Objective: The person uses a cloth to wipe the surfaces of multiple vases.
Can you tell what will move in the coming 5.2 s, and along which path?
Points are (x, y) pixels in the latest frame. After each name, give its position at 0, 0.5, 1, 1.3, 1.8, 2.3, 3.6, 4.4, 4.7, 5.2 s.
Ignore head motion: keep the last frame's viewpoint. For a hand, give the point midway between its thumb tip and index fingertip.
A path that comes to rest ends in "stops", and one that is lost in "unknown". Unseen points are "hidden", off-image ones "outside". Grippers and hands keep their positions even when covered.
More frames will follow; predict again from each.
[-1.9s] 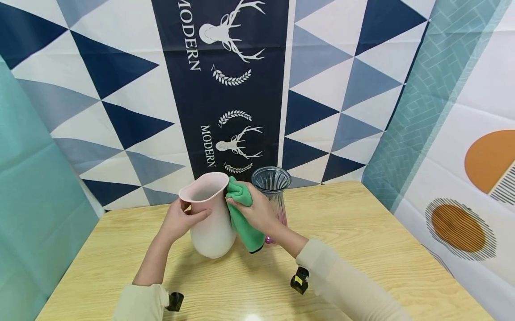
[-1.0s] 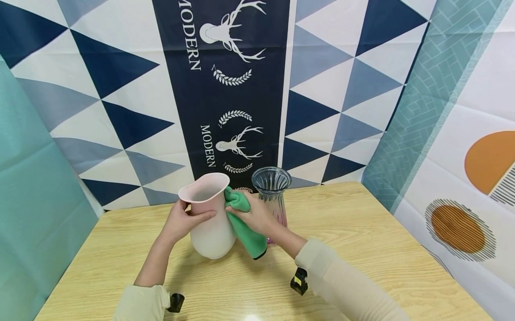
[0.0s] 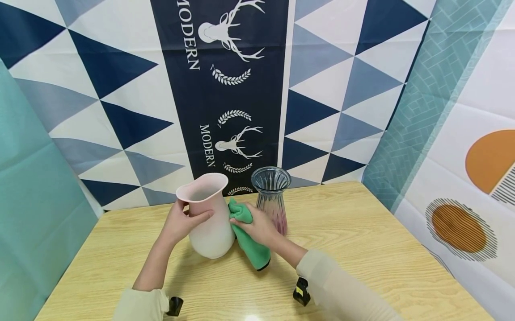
green cleaning cloth: (249, 237) (250, 241) (251, 245) (248, 233) (240, 216) (237, 220) (244, 238) (251, 249) (254, 253) (257, 251)
right hand: (241, 213) (243, 216) (242, 219) (242, 208) (237, 192) (231, 194) (237, 213) (241, 225) (243, 228) (248, 224)

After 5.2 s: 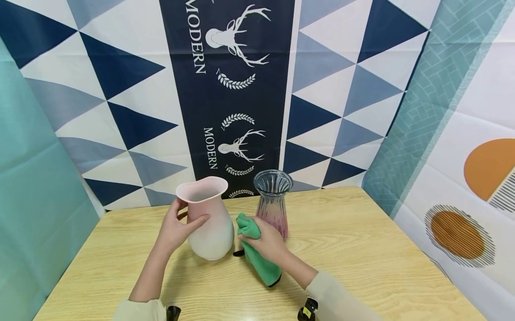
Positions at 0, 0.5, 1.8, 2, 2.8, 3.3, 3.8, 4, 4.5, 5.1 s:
green cleaning cloth: (258, 252) (283, 244) (307, 222) (307, 221) (303, 220) (300, 220) (296, 223) (295, 225) (297, 229) (300, 243)
left hand: (208, 204) (202, 210) (246, 211) (251, 207) (267, 192) (274, 192) stops
right hand: (250, 226) (277, 217) (309, 195) (308, 193) (304, 193) (301, 194) (295, 194) (294, 196) (294, 205) (295, 220)

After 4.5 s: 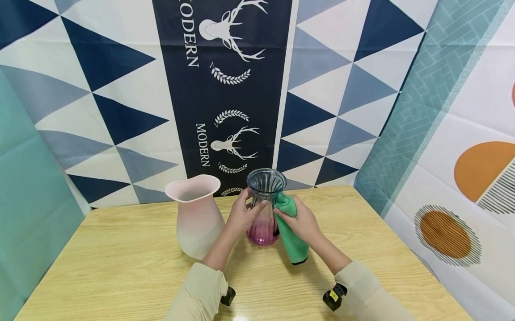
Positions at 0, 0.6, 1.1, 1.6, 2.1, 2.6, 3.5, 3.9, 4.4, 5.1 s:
green cleaning cloth: (291, 229) (293, 243) (295, 250) (293, 228) (291, 219) (289, 224) (294, 236) (297, 242) (294, 230) (291, 219)
right hand: (287, 204) (289, 219) (290, 224) (293, 203) (291, 191) (287, 196) (287, 212) (287, 218) (291, 205) (289, 193)

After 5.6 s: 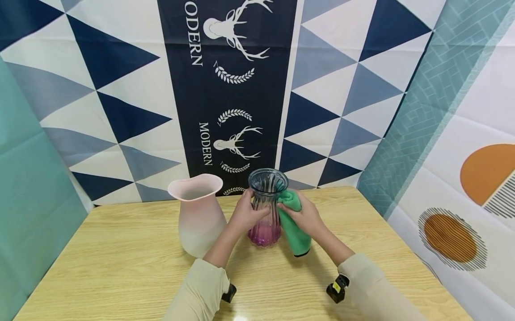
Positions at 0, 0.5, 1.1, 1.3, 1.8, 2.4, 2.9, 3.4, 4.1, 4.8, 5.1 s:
green cleaning cloth: (294, 224) (296, 230) (300, 238) (301, 238) (296, 219) (294, 221) (296, 230) (300, 237) (297, 229) (295, 221) (295, 223)
right hand: (290, 198) (290, 204) (291, 214) (292, 213) (294, 193) (292, 195) (291, 204) (291, 214) (293, 203) (293, 193) (292, 196)

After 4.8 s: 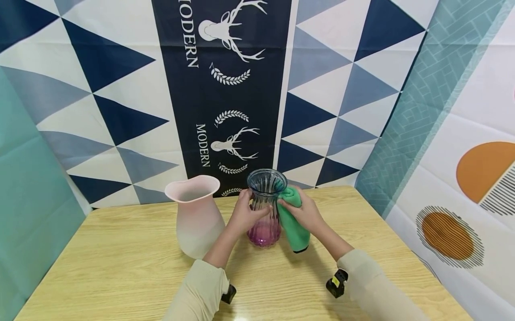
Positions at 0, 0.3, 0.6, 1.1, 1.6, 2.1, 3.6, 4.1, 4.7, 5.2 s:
green cleaning cloth: (293, 221) (293, 223) (295, 227) (297, 234) (299, 238) (300, 240) (294, 221) (294, 227) (297, 237) (300, 237)
right hand: (290, 193) (290, 196) (289, 201) (289, 208) (290, 213) (290, 216) (291, 193) (290, 201) (290, 212) (292, 212)

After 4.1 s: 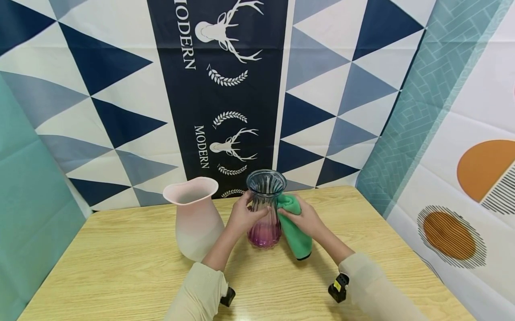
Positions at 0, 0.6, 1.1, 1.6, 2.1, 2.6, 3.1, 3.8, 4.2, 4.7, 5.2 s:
green cleaning cloth: (294, 228) (296, 238) (299, 238) (296, 223) (295, 219) (293, 225) (296, 232) (298, 239) (301, 241) (298, 226) (294, 216)
right hand: (289, 202) (289, 213) (292, 213) (293, 196) (292, 192) (290, 198) (291, 207) (290, 214) (291, 217) (296, 199) (293, 188)

